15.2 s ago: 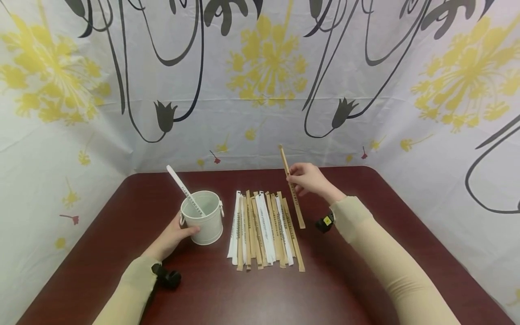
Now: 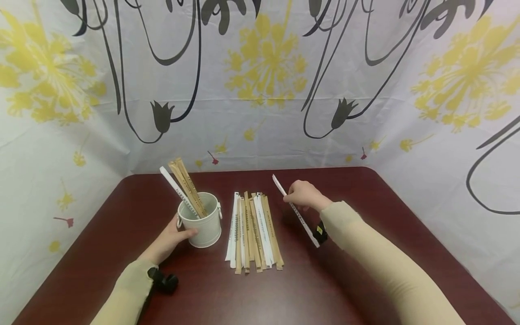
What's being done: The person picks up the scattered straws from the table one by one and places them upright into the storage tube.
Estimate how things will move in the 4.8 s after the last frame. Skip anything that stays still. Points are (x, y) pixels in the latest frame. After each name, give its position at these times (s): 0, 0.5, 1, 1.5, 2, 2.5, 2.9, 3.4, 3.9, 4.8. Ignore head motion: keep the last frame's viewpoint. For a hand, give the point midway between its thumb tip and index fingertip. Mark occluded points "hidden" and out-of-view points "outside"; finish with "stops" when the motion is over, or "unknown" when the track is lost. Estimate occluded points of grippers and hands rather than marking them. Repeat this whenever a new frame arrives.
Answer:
white paper-wrapped straw: (295, 210) (288, 191) (274, 177) (245, 165) (208, 155) (201, 185) (198, 188) stops
right hand: (293, 203) (290, 183) (276, 169) (247, 159) (211, 151) (206, 186) (217, 182) (268, 191) (278, 218) (277, 221)

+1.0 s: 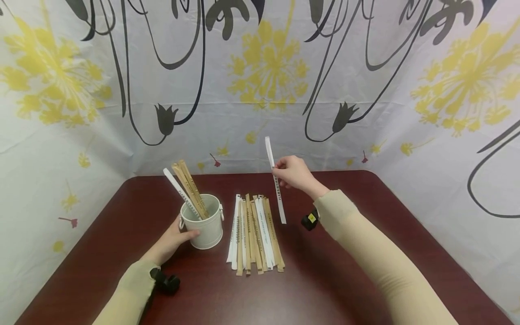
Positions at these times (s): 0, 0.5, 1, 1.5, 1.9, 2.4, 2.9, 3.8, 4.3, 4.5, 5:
white paper-wrapped straw: (275, 180) (247, 167) (211, 157) (204, 187) (200, 189) stops
right hand: (277, 172) (249, 161) (214, 153) (208, 187) (219, 183) (270, 193) (279, 220) stops

